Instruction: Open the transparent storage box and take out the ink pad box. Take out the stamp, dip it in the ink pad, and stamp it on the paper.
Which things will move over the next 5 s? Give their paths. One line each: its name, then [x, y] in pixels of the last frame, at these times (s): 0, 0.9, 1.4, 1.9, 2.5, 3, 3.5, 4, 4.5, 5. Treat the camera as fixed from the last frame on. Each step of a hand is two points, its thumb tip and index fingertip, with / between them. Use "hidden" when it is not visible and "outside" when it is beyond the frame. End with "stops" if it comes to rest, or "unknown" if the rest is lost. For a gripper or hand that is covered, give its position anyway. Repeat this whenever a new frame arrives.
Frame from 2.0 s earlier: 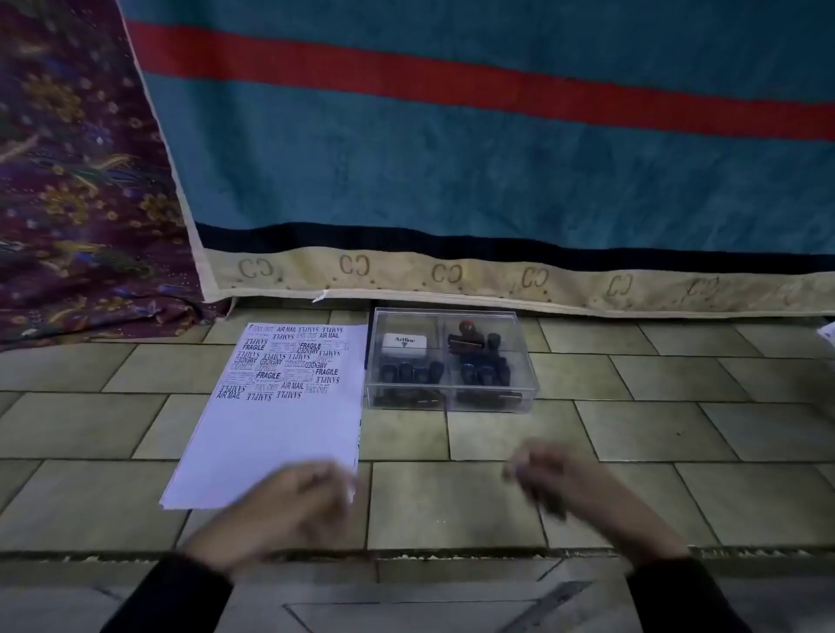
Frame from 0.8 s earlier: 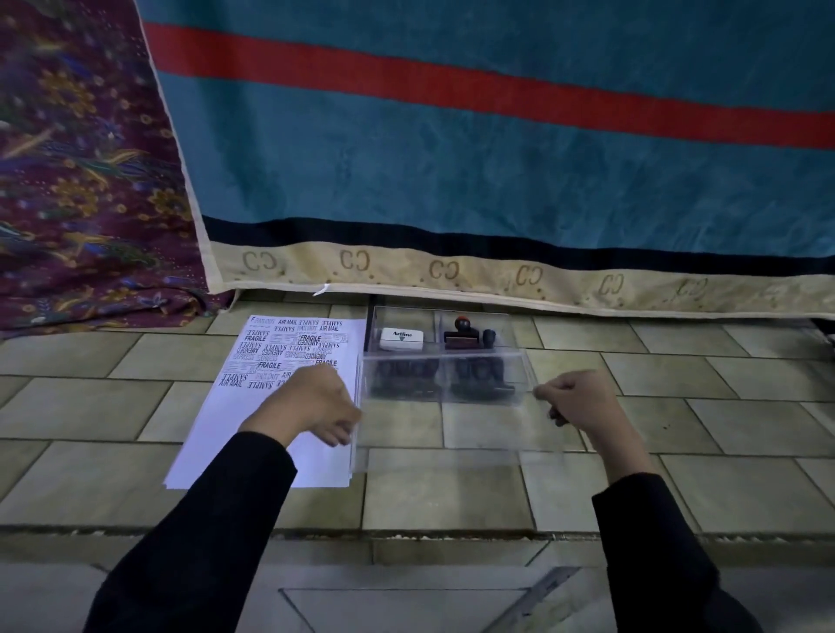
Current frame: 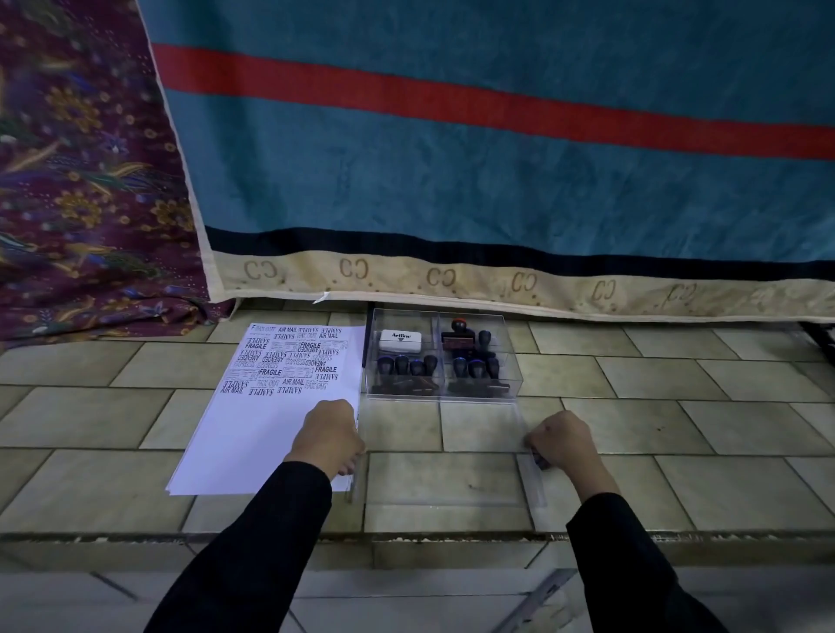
Artline ink pad box: [401, 341] [392, 336] [391, 335] [395, 379] [394, 435] [395, 435] [392, 441] stops
black stamp with purple top: [385, 369] [385, 369] [385, 369] [385, 369] [385, 369] [385, 369] [385, 369] [384, 368] [387, 360] [397, 410]
left hand: [353, 448]/[352, 450] [338, 397]/[334, 381] [339, 394]/[335, 381] [299, 374]/[296, 354] [388, 458]/[380, 408] [389, 456]/[372, 409] [391, 464]/[363, 376] [392, 465]/[370, 386] stops
right hand: [531, 445]/[528, 458] [406, 323]/[406, 329] [402, 332]/[403, 322] [402, 364]/[399, 355] [387, 437]/[392, 408] [396, 406]/[397, 408] [402, 392]/[400, 395] [394, 347]/[392, 355] [382, 351]/[385, 342] [388, 406]/[387, 385]

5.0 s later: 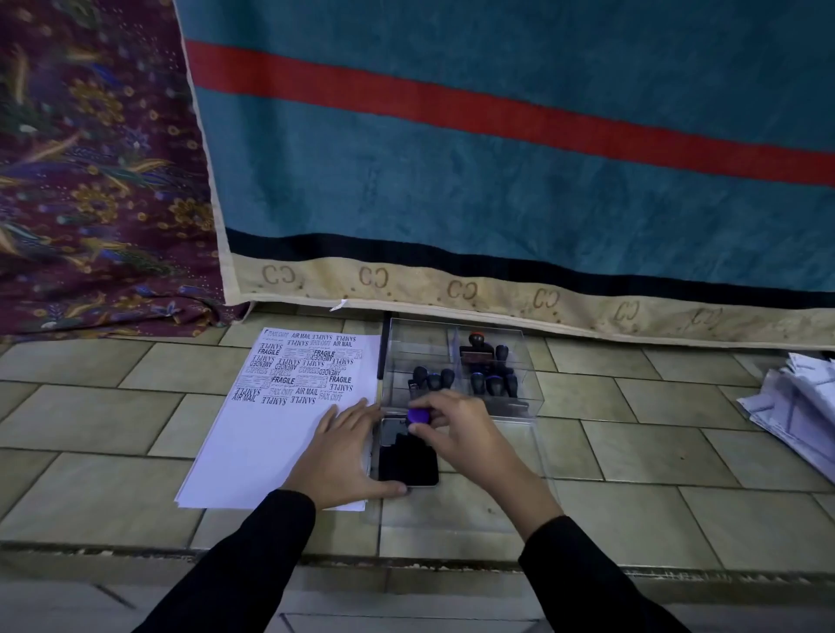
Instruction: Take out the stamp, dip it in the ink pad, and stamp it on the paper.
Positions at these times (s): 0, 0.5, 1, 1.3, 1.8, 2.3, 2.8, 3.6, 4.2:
black stamp with purple top: [416, 428] [407, 441] [407, 450] [407, 437] [360, 353] [360, 359] [358, 361] [436, 336] [425, 347]
left hand: [408, 487]/[389, 405] [407, 488]/[388, 404] [374, 420]/[380, 399] [314, 390]/[322, 381] [321, 420]/[315, 400] stops
right hand: [409, 425]/[407, 402] [398, 437]/[395, 416] [401, 448]/[394, 424] [401, 434]/[398, 412] [359, 350]/[357, 336] [360, 355]/[359, 348] [368, 355]/[361, 352] [435, 330]/[438, 325] [429, 347]/[422, 347]

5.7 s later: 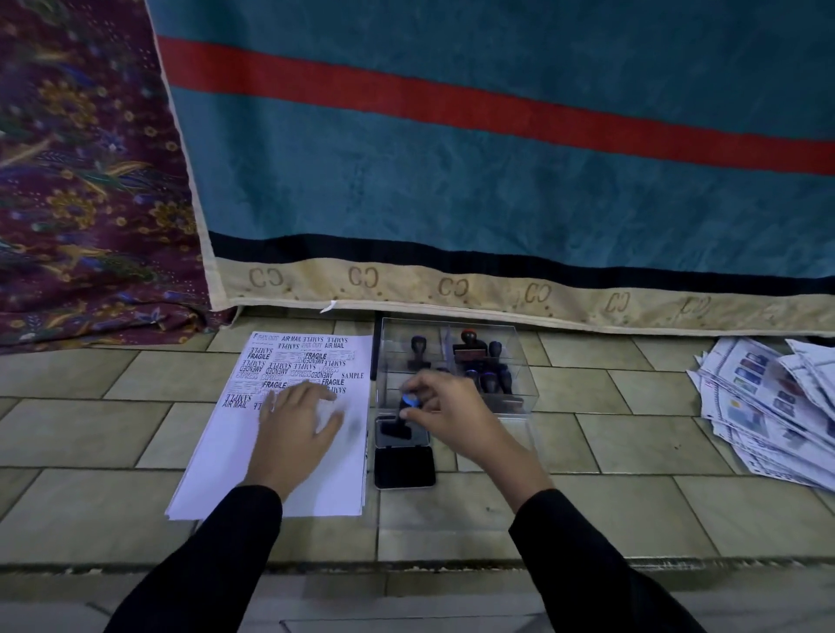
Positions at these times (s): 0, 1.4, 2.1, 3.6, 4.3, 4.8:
black stamp with light blue top: [406, 412] [405, 450] [360, 366] [350, 368] [408, 348] [400, 449]
left hand: [339, 409]/[333, 398] [356, 424]/[352, 393] [324, 421]/[317, 395] [327, 422]/[318, 398] [323, 427]/[313, 405] [324, 428]/[313, 404]
right hand: [403, 410]/[403, 385] [399, 445]/[400, 431] [361, 362]/[357, 351] [373, 362]/[360, 364] [408, 346]/[408, 329] [398, 447]/[398, 434]

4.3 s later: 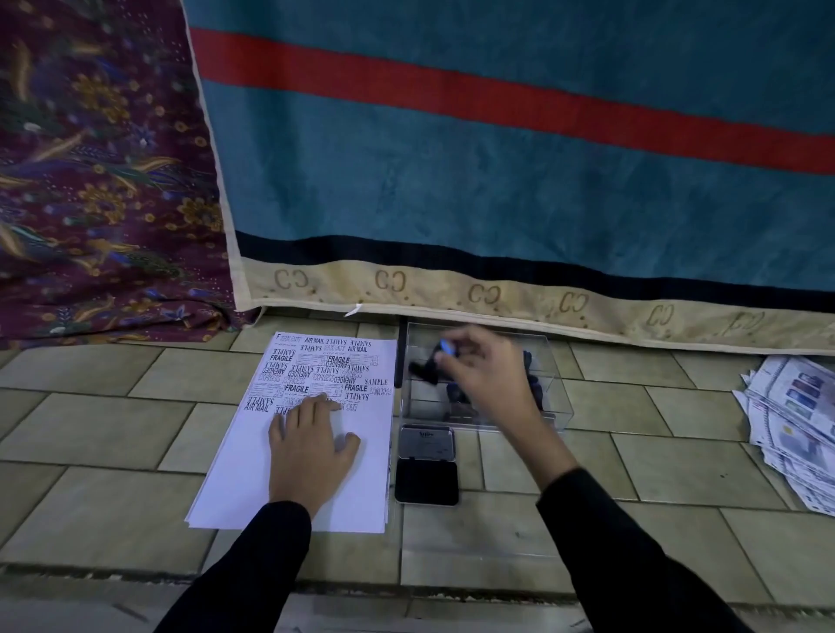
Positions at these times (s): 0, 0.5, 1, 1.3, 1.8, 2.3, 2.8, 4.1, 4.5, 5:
black stamp with light blue top: [437, 359] [427, 466] [413, 440] [384, 385] [379, 387] [376, 389] [442, 322] [427, 332] [431, 441] [423, 468]
right hand: [438, 357]/[438, 339] [424, 464]/[424, 451] [416, 434]/[413, 423] [385, 380]/[383, 366] [381, 382]/[378, 373] [396, 380]/[381, 379] [445, 319]/[446, 302] [428, 328]/[428, 316] [429, 440]/[429, 423] [420, 466]/[422, 462]

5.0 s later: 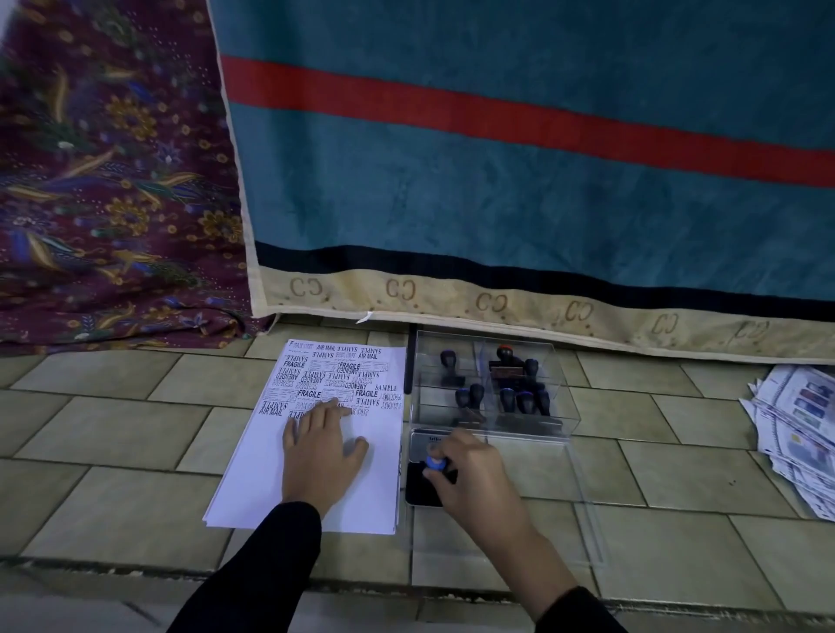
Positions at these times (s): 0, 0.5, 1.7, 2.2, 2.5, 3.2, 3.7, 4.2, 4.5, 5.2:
black stamp with light blue top: [433, 470] [405, 400] [381, 402] [442, 326] [430, 354] [426, 364] stops
black stamp with blue top: [463, 401] [463, 401] [463, 401] [463, 401] [463, 401] [463, 401] [464, 397] [458, 395] [443, 461] [441, 482]
left hand: [358, 438]/[348, 408] [361, 438]/[349, 412] [362, 442]/[348, 414] [358, 438]/[347, 413] [358, 439]/[349, 413] [335, 408]/[334, 391] [351, 417]/[356, 399] [430, 506]/[413, 427] [431, 507]/[414, 430] [407, 455]/[403, 416]
right hand: [430, 469]/[432, 465] [404, 397]/[406, 385] [393, 394]/[390, 394] [440, 323]/[447, 312] [430, 350]/[432, 345] [472, 381]/[465, 384] [466, 384]/[459, 379] [456, 389]/[458, 374] [436, 457]/[439, 438] [433, 478]/[440, 466]

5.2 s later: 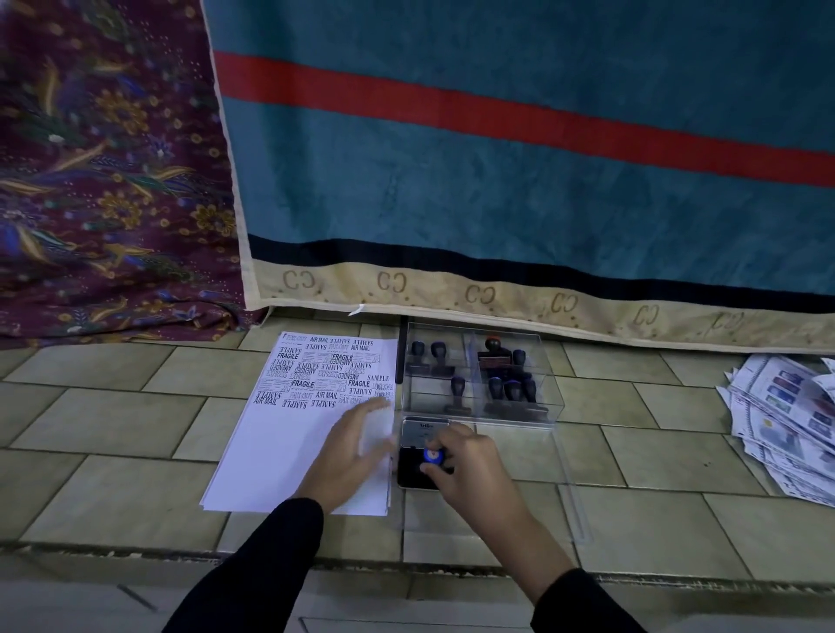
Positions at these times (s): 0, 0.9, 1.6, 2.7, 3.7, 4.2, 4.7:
black stamp with blue top: [431, 463] [373, 394] [373, 394] [452, 345] [453, 352] stops
black stamp with dark violet top: [458, 390] [458, 390] [458, 390] [458, 390] [456, 383] [437, 433] [434, 455]
left hand: [398, 439]/[394, 402] [332, 423]/[330, 400] [331, 428]/[326, 409] [332, 425]/[328, 405] [416, 489]/[401, 414] stops
right hand: [424, 461]/[430, 449] [370, 388]/[373, 378] [375, 391]/[377, 383] [461, 338]/[458, 335] [455, 377]/[454, 368] [432, 428]/[432, 409] [428, 448]/[431, 436]

